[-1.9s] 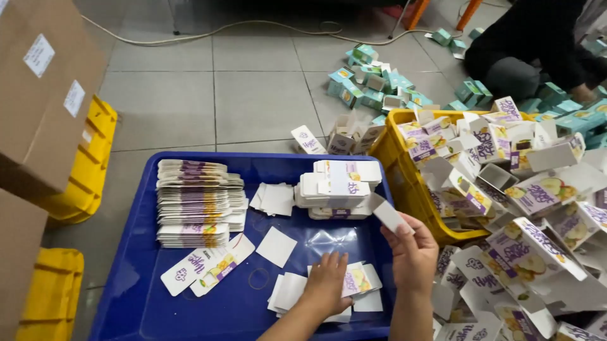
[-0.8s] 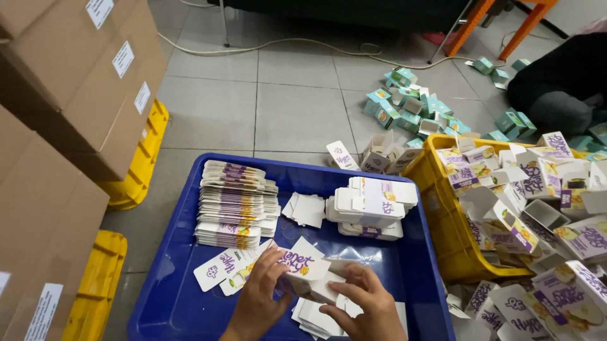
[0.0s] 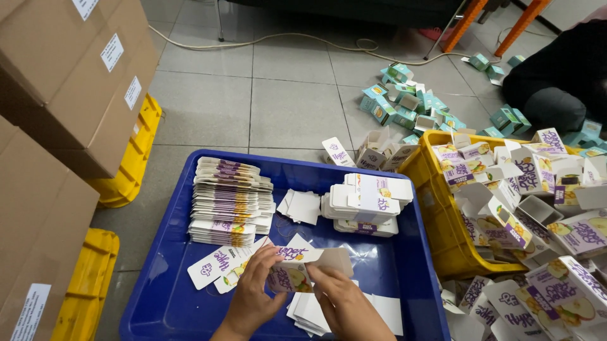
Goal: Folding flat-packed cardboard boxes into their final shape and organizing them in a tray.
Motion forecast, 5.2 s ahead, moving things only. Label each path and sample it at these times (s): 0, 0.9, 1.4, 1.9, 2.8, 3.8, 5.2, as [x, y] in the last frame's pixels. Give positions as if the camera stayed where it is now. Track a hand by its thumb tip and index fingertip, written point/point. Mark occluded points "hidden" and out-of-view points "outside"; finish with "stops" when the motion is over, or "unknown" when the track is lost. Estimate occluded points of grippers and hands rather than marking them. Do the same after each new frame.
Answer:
white and purple fruit-print carton: [228, 263] [228, 263] [228, 263] [242, 264] [266, 263] [290, 277] [295, 298]
left hand: [284, 291]/[282, 258] [249, 267]/[234, 238] [213, 260]/[196, 241] [245, 293]/[222, 249] [257, 302]/[241, 280] [275, 271]/[268, 243] [294, 294]/[293, 264]

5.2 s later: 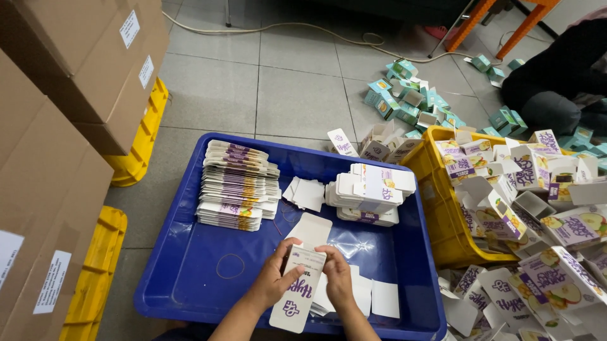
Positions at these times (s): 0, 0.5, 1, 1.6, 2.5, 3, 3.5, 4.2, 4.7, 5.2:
white and purple fruit-print carton: [302, 275] [301, 284] [301, 287] [300, 287] [298, 288] [298, 290] [299, 289] [297, 273] [261, 233] [291, 255]
white cardboard insert: [304, 236] [304, 236] [304, 236] [304, 236] [304, 236] [304, 236] [304, 236] [304, 236] [306, 237] [327, 239]
left hand: [301, 271]/[301, 244] [305, 278]/[310, 252] [307, 278]/[302, 237] [305, 279]/[310, 240] [305, 281]/[309, 246] [302, 280]/[308, 248] [303, 276]/[306, 251] [291, 300]/[293, 255] [288, 239]/[267, 226] [281, 263]/[296, 252]
right hand: [326, 260]/[315, 253] [334, 259]/[320, 249] [327, 262]/[320, 250] [323, 265]/[317, 255] [313, 275]/[313, 262] [310, 273]/[308, 267] [316, 272]/[316, 263] [304, 280]/[303, 254] [310, 238]/[331, 230] [329, 238]/[332, 238]

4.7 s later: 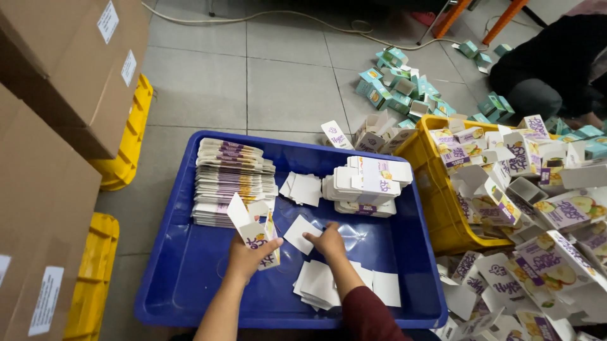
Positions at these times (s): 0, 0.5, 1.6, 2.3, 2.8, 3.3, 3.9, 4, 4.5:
white and purple fruit-print carton: [258, 235] [290, 256] [278, 245] [277, 246] [279, 243] [279, 252] [283, 253] [281, 253] [285, 259]
white cardboard insert: [302, 234] [323, 234] [334, 246] [326, 242] [309, 253] [303, 260] hidden hidden hidden
left hand: [287, 241]/[264, 227] [280, 265]/[294, 252] [280, 271]/[278, 231] [277, 268]/[275, 240] [270, 237]/[259, 215] [270, 231]/[272, 221] [272, 232]/[274, 223] [270, 231]/[273, 224] [274, 233]/[279, 228]
right hand: [306, 236]/[327, 226] [327, 236]/[329, 235] [337, 246]/[326, 226] [321, 262]/[331, 252] [313, 271]/[312, 258] [298, 272]/[299, 267] [301, 263]/[298, 256] [298, 264]/[293, 260] [303, 272]/[294, 267]

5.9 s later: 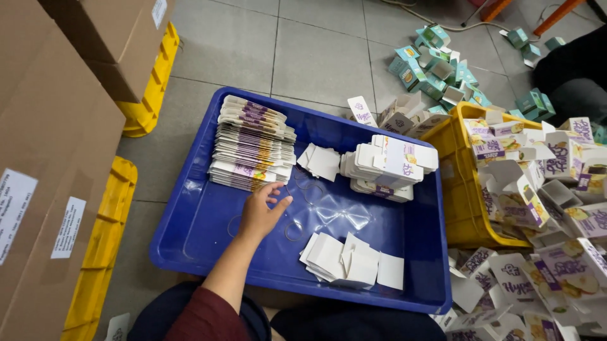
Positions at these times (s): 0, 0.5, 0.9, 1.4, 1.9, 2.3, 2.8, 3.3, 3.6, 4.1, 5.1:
white and purple fruit-print carton: [247, 174] [247, 174] [247, 174] [242, 174] [241, 177] [244, 176] [287, 181] [292, 213] [290, 220] [312, 225] [310, 240]
left hand: [291, 200]/[282, 186] [284, 200]/[274, 188] [266, 185]/[257, 177] [243, 174]/[237, 169] [239, 172]/[233, 166] [240, 171]/[234, 167] [238, 170]/[224, 160] [272, 223]/[296, 208] [268, 218]/[312, 198] [317, 234]/[307, 212] [318, 243]/[318, 219]

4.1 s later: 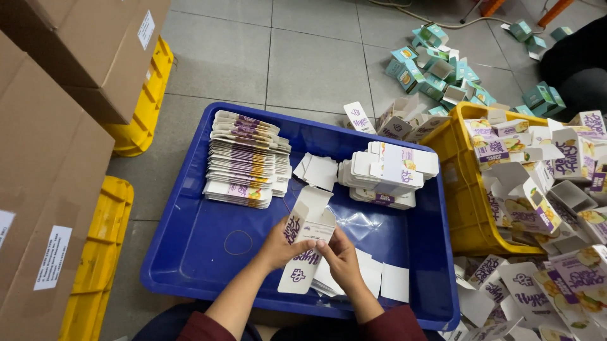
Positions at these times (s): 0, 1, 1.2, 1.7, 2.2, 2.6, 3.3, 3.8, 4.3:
white and purple fruit-print carton: [308, 237] [306, 252] [307, 253] [308, 253] [306, 253] [305, 253] [299, 253] [334, 221] [301, 207]
left hand: [314, 246]/[303, 223] [314, 255]/[312, 231] [315, 260]/[314, 232] [317, 258]/[309, 219] [316, 255]/[309, 212] [314, 250]/[307, 214] [295, 223]/[292, 210] [315, 269]/[305, 207] [301, 236]/[285, 212]
right hand: [317, 244]/[319, 222] [334, 234]/[329, 240] [331, 238]/[351, 217] [329, 236]/[330, 221] [326, 240]/[325, 228] [315, 250]/[319, 229] [329, 249]/[326, 216] [334, 246]/[335, 231] [362, 286]/[362, 274]

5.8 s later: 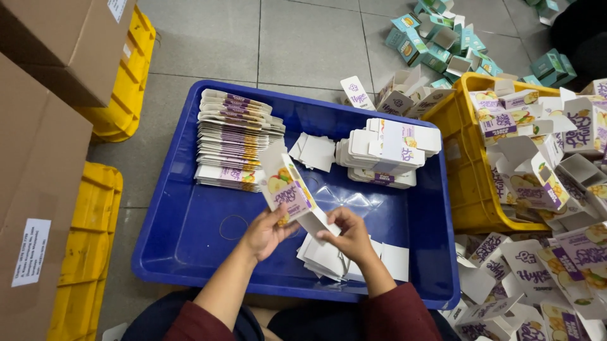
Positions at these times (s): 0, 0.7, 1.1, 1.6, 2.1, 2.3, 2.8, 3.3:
white and purple fruit-print carton: [285, 188] [285, 185] [285, 184] [285, 194] [294, 207] [291, 211] [292, 214] [293, 218]
white cardboard insert: [316, 224] [308, 226] [315, 224] [353, 199] [329, 216] [319, 223] hidden hidden
left hand: [284, 205]/[290, 199] [280, 204]/[286, 194] [288, 207]/[285, 195] [280, 217]/[268, 188] [290, 211]/[280, 180] [286, 200]/[281, 179] [284, 196]/[282, 180] [285, 199]/[285, 186]
right hand: [317, 233]/[328, 222] [308, 241]/[319, 223] [313, 243]/[314, 220] [344, 211]/[357, 187] [319, 227]/[320, 211] [309, 237]/[311, 220] [306, 236]/[307, 221] [315, 232]/[308, 228]

